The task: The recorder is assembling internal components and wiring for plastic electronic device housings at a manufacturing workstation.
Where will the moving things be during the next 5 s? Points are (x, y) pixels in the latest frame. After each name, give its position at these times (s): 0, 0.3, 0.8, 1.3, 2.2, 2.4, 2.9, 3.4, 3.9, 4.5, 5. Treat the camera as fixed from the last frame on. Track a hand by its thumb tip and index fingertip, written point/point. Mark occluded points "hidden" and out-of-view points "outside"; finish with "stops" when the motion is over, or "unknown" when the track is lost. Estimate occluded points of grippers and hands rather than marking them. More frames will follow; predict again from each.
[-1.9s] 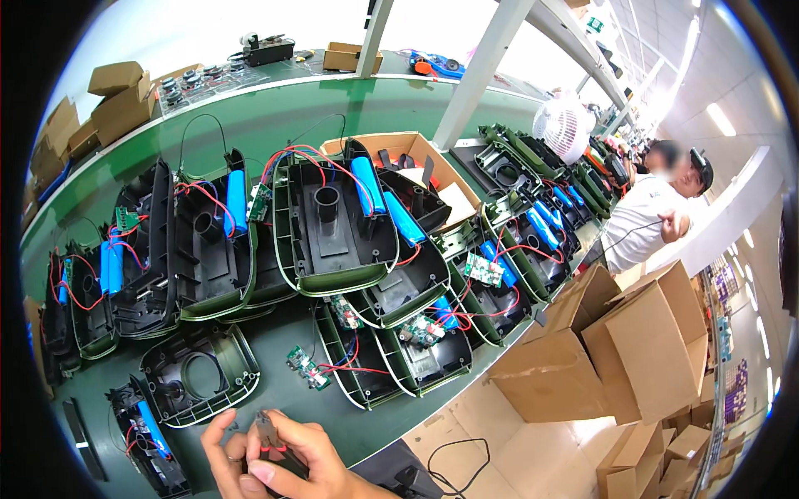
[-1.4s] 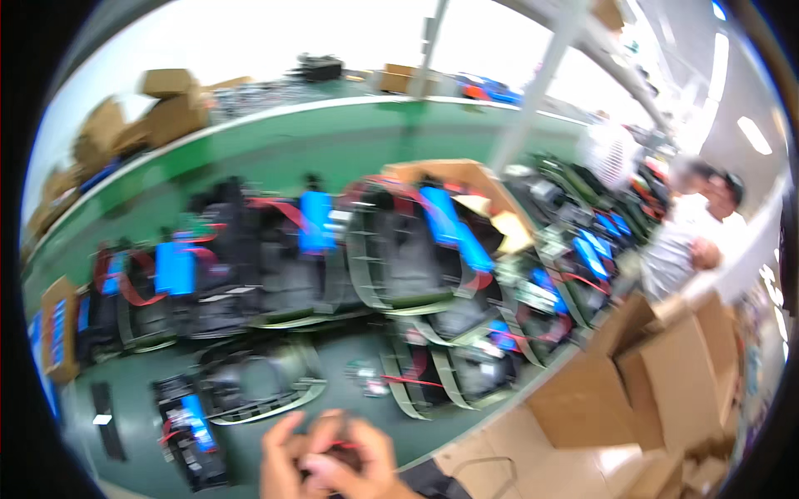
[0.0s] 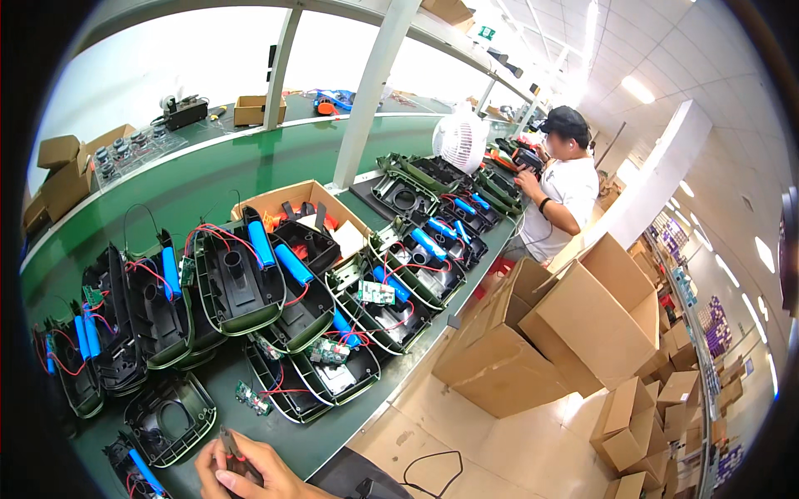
small cutting pliers with black and red handles: (235, 455) (230, 454) (232, 458) (233, 463) (230, 461) (231, 463) (227, 471) (226, 471) (223, 478) (227, 481) (234, 471)
left hand: (250, 475)/(217, 440) (238, 473)/(212, 441) (245, 474)/(214, 441) (247, 477)/(219, 448) (247, 476)/(217, 447) (250, 475)/(219, 446) (248, 478)/(220, 450) (241, 474)/(216, 445) (233, 476)/(203, 449) (231, 468)/(199, 449) (245, 476)/(212, 445)
right hand: (218, 470)/(222, 466) (210, 468)/(213, 458) (215, 474)/(212, 457) (215, 482)/(220, 470) (214, 485)/(218, 474) (218, 488)/(218, 474) (213, 491)/(219, 479) (210, 486)/(215, 475) (211, 496)/(204, 468) outside/(216, 490) (214, 494)/(223, 481)

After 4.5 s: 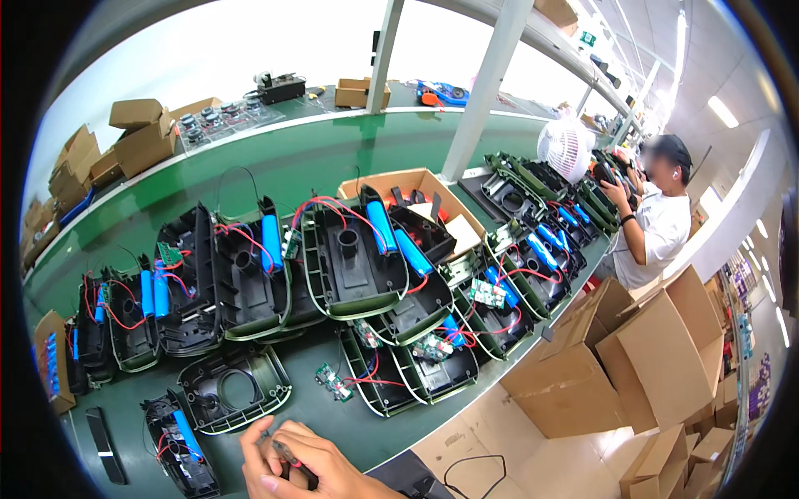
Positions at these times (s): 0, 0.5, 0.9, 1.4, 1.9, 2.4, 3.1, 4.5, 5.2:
small cutting pliers with black and red handles: (291, 460) (303, 452) (304, 448) (298, 447) (294, 445) (303, 444) (318, 440) (304, 451) (280, 444)
left hand: (294, 445)/(263, 420) (310, 457)/(283, 420) (304, 455)/(274, 417) (304, 456)/(274, 416) (300, 453)/(272, 417) (301, 456)/(275, 417) (317, 455)/(286, 416) (309, 457)/(283, 420) (296, 461)/(258, 422)
right hand: (261, 482)/(275, 466) (272, 472)/(286, 459) (272, 461)/(273, 439) (268, 463)/(275, 439) (267, 466)/(273, 429) (274, 463)/(280, 439) (285, 459)/(292, 451) (285, 461)/(285, 433) (264, 479)/(270, 455)

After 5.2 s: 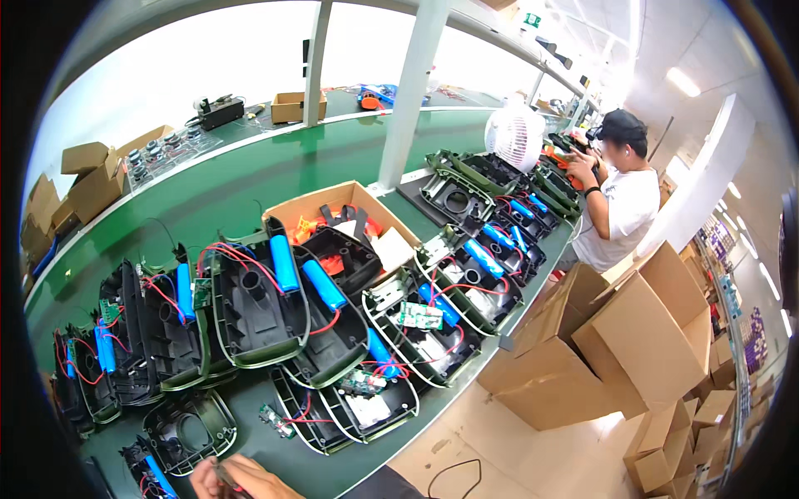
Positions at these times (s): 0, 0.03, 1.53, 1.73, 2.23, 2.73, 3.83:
small cutting pliers with black and red handles: (230, 482) (231, 482) (250, 468) (246, 476) (244, 471) (242, 484) (236, 472)
right hand: outside/(224, 492) outside/(222, 494) (220, 485)/(235, 476) (223, 491)/(233, 483) (219, 493)/(227, 484) (221, 498)/(230, 487) outside/(222, 479)

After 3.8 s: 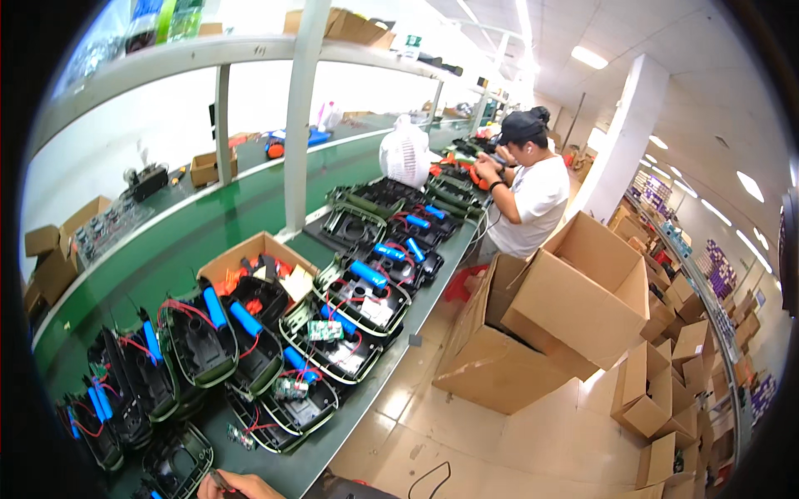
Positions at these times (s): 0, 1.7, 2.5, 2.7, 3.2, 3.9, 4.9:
small cutting pliers with black and red handles: (222, 484) hidden (255, 463) (263, 456) (250, 462) (240, 487) (226, 490)
left hand: outside/(214, 476) (223, 494)/(185, 464) (279, 477)/(247, 455) (264, 484)/(223, 460) (267, 497)/(236, 478) outside/(218, 479) outside/(220, 482)
right hand: outside/(214, 494) (179, 494)/(187, 487) (253, 469)/(248, 463) (257, 473)/(247, 466) (240, 481)/(234, 466) (221, 496)/(228, 494) outside/(212, 490)

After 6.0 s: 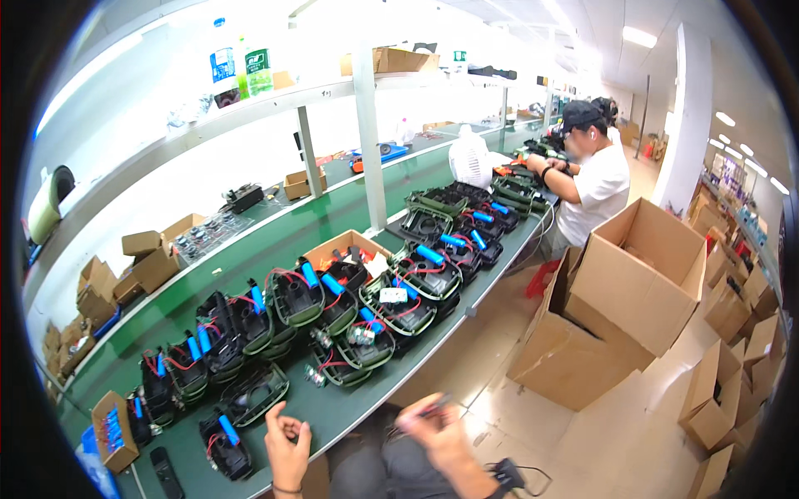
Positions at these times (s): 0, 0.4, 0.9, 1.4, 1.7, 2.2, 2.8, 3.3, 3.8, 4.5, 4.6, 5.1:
small cutting pliers with black and red handles: (433, 407) (540, 395) (479, 421) (564, 259) (563, 219) (597, 190) (586, 179) (563, 176) (552, 191) (535, 185) (534, 187) (542, 185)
black housing with blue battery and speaker: hidden hidden hidden (559, 176) (559, 176) (559, 176) (560, 176) (555, 177) (539, 187) (528, 187) stops
left hand: (304, 427)/(285, 405) (306, 419)/(290, 398) (298, 452)/(285, 441) (542, 260)/(554, 279) (567, 221)/(574, 231) (597, 184)/(594, 188) (553, 176)/(550, 175) (547, 178)/(545, 174) (529, 181)/(527, 177) (515, 181)/(513, 178) (515, 179)/(512, 175) (524, 179)/(517, 177)
right hand: (404, 423)/(411, 414) (530, 391)/(527, 385) (469, 419)/(471, 420) (554, 252)/(551, 254) (609, 233)/(595, 243) (594, 186)/(590, 192) (578, 178)/(581, 181) (553, 176)/(563, 178) (544, 190)/(550, 194) (529, 186)/(536, 189) (528, 187)/(535, 190) (534, 183)/(541, 187)

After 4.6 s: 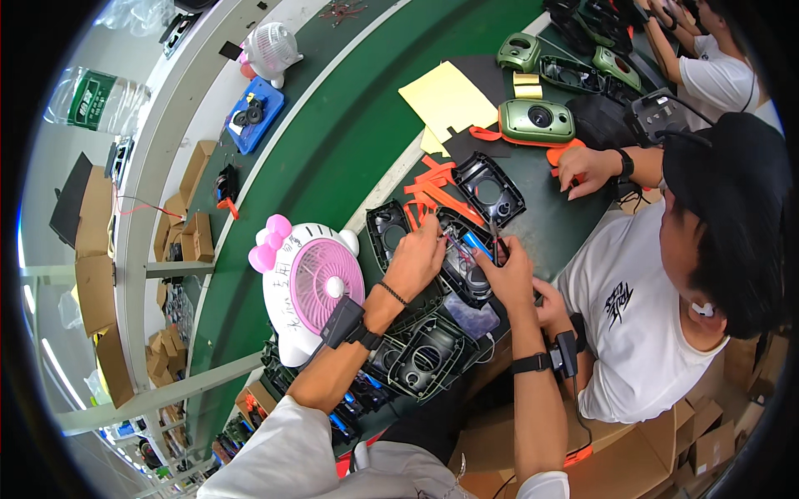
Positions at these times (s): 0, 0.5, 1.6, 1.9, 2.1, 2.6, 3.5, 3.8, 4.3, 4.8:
small cutting pliers with black and red handles: (496, 241) (513, 251) (469, 358) (468, 357) (466, 356) (467, 354) (465, 352) (463, 349) (466, 347) (492, 355)
black housing with blue battery and speaker: (467, 264) (464, 279) (470, 289) stops
small green wired circuit board: hidden (432, 274) (442, 326) (443, 326) (439, 327) (440, 326) (442, 331) (440, 329) (436, 316) (424, 275)
left hand: (441, 241)/(433, 232) (441, 286)/(434, 261) (450, 335)/(444, 308) (449, 332)/(451, 318) (452, 335)/(451, 319) (453, 334)/(454, 318) (450, 333)/(452, 322) (446, 334)/(450, 323) (449, 328)/(452, 316) (439, 288)/(430, 261)
right hand: (475, 253)/(496, 249) (488, 251)/(510, 249) (455, 367)/(472, 362) (454, 366)/(473, 362) (452, 366)/(471, 361) (454, 364)/(473, 358) (454, 358)/(468, 352) (456, 358)/(462, 355) (470, 349)/(457, 353) (474, 369)/(483, 357)

